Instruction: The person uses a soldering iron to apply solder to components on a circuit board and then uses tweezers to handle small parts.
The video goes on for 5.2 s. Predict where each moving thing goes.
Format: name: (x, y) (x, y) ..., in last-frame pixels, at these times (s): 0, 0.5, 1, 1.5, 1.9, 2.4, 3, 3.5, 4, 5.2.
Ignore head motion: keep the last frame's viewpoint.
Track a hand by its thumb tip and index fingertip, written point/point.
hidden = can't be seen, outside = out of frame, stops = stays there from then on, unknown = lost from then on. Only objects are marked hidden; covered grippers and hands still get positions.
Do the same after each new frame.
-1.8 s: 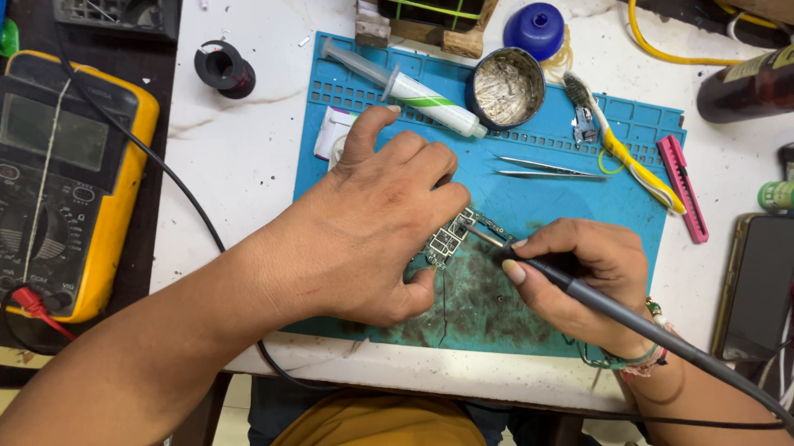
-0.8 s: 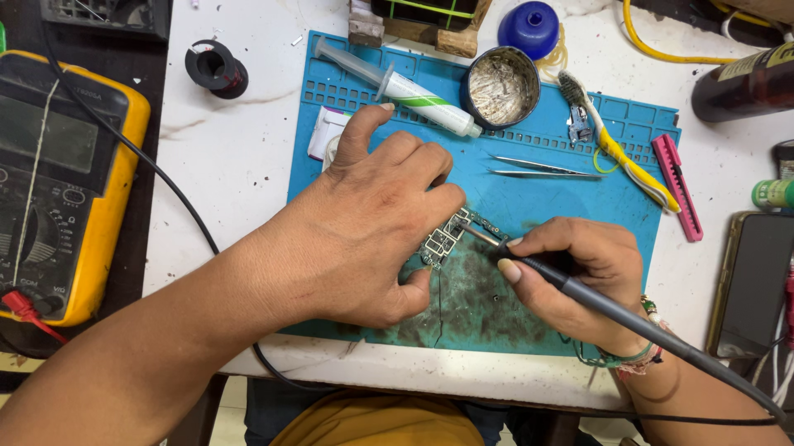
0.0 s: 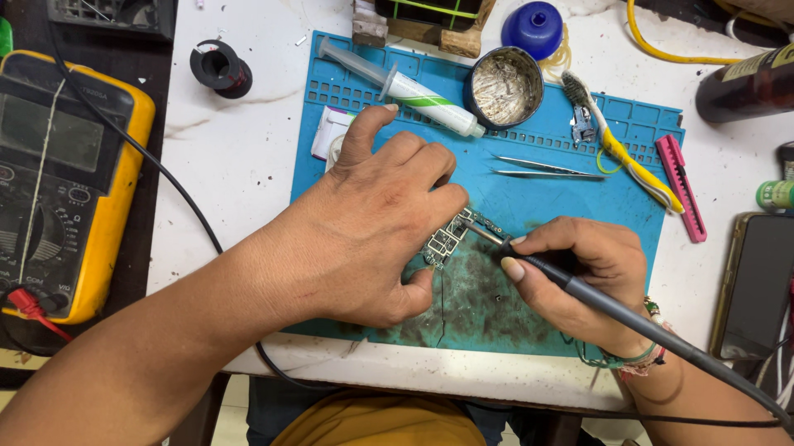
green circuit board with a long narrow arm: (447, 238) (447, 239) (447, 238) (448, 237) (446, 236) (447, 238) (448, 238) (447, 238) (453, 233) (454, 255)
left hand: (421, 278)/(438, 212) (421, 277)/(439, 211) (420, 278)/(436, 212) (423, 278)/(440, 207) (420, 278)/(438, 209) (421, 277)/(439, 208) (421, 278)/(437, 210) (420, 278)/(438, 211) (453, 280)/(423, 206) (417, 282)/(431, 233)
right hand: (512, 263)/(522, 250) (512, 266)/(523, 254) (512, 266)/(524, 254) (512, 260)/(524, 248) (511, 264)/(522, 251) (510, 265)/(521, 251) (515, 261)/(525, 247) (516, 262)/(525, 248) (529, 261)/(541, 250) (515, 279)/(529, 269)

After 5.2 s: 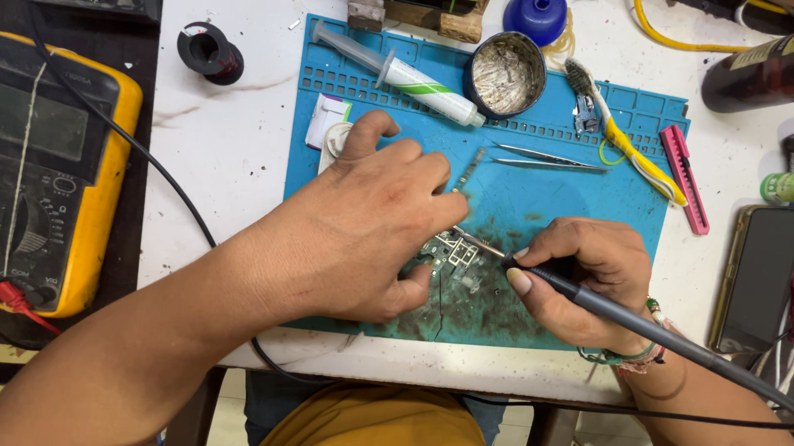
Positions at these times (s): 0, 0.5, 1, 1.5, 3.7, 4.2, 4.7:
dark grey soldering iron: (593, 302) (574, 299) (572, 298) (574, 299) hidden hidden hidden
green circuit board with a long narrow arm: (455, 247) (455, 245) (455, 245) (456, 245) (486, 334) stops
curved metal tweezers: (550, 160) (550, 160) (550, 160) (550, 160) (550, 160) (550, 160) (529, 198)
right hand: (518, 271)/(531, 261) (499, 277)/(512, 261) (499, 277)/(512, 259) (500, 280)/(511, 262) (493, 248)/(504, 231) (555, 202)/(569, 184) (548, 203)/(556, 197)

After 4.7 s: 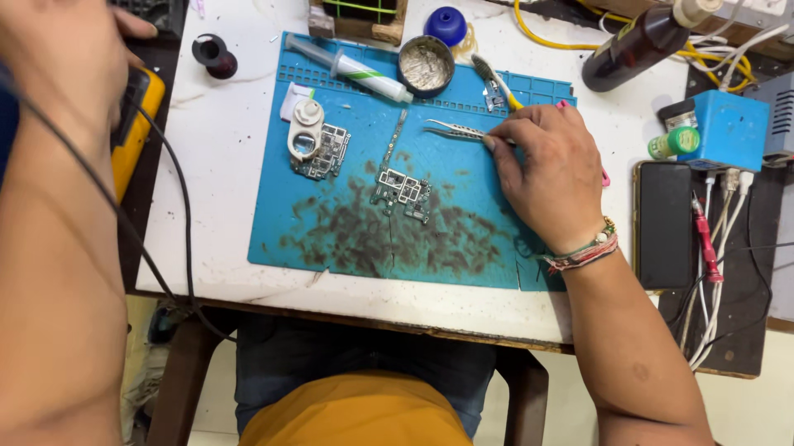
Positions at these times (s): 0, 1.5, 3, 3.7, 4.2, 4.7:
curved metal tweezers: (473, 134) (553, 164) (494, 192) (493, 198) (525, 190) (565, 141)
left hand: outside (354, 122)/(341, 101) (413, 156)/(418, 145) (419, 152)/(413, 152) (381, 146)/(377, 172) (396, 132)/(368, 128)
right hand: (491, 142)/(498, 136) (565, 160)/(578, 155) (458, 186)/(465, 165) (463, 187)/(461, 174) (498, 173)/(489, 167) (526, 137)/(534, 133)

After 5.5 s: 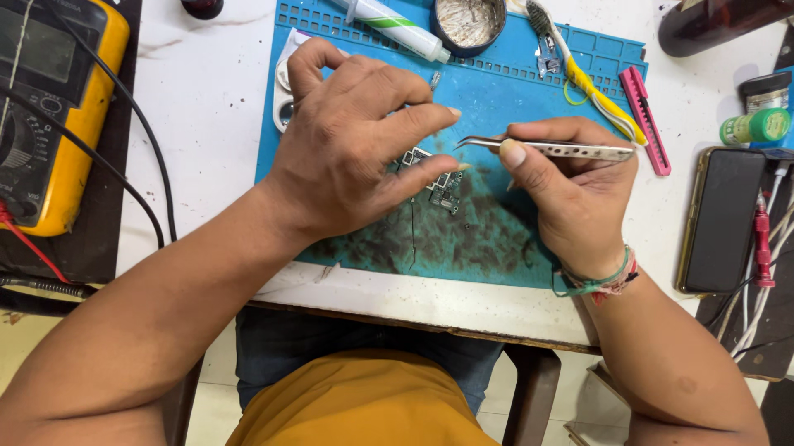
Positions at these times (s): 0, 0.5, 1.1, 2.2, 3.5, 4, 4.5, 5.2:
curved metal tweezers: (550, 149) (573, 136) (572, 142) (541, 162) (538, 156) (540, 152) (538, 122) (513, 166)
left hand: (447, 166)/(445, 123) (435, 128)/(433, 126) (438, 128)/(400, 137) (439, 153)/(423, 152) (443, 164)/(421, 170) (416, 116)/(405, 87) (397, 155)/(418, 119) (403, 198)/(408, 140)
right hand: (512, 149)/(519, 133) (545, 128)/(547, 114) (537, 138)/(545, 127) (503, 168)/(507, 153) (501, 158)/(504, 149) (500, 157)/(508, 154) (500, 129)/(506, 134) (468, 166)/(485, 161)

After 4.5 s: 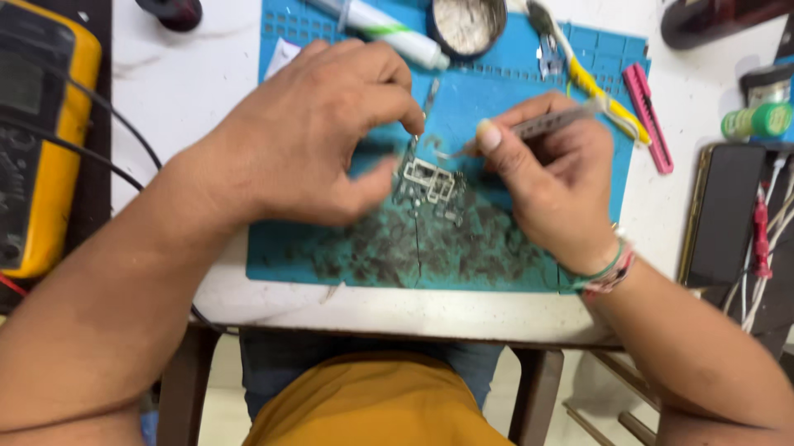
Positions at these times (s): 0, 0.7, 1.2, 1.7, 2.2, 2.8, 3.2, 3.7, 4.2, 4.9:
green circuit board with a long narrow arm: (431, 185) (420, 183) (417, 184) stops
curved metal tweezers: (531, 128) (505, 176) (495, 187) (492, 187) (490, 189) (490, 188) (490, 187) (488, 193) (490, 192) (487, 200)
left hand: (383, 169)/(404, 131) (391, 212)/(394, 152) stops
right hand: (491, 136)/(498, 139) (458, 176)/(476, 170) (453, 183)/(468, 173) (450, 182)/(464, 174) (448, 186)/(462, 177) (448, 184)/(460, 176) (449, 182)/(460, 173) (448, 184)/(463, 178) (449, 182)/(462, 178) (447, 188)/(458, 186)

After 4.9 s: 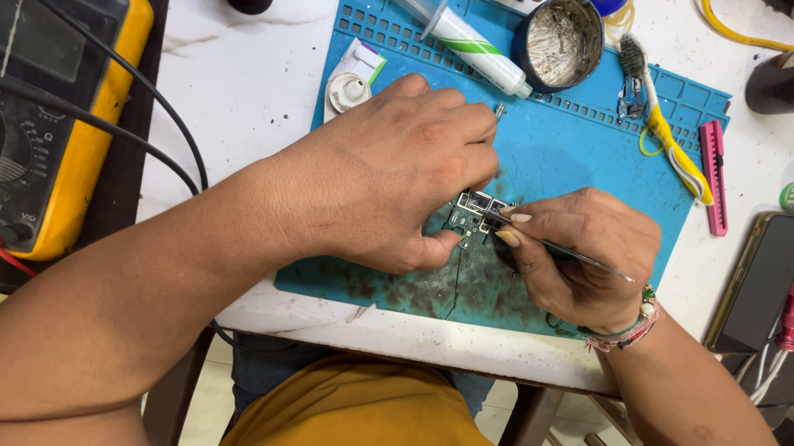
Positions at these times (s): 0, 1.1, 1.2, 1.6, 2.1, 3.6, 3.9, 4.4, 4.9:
curved metal tweezers: (555, 247) (552, 247) (552, 248) (548, 252) (538, 263) stops

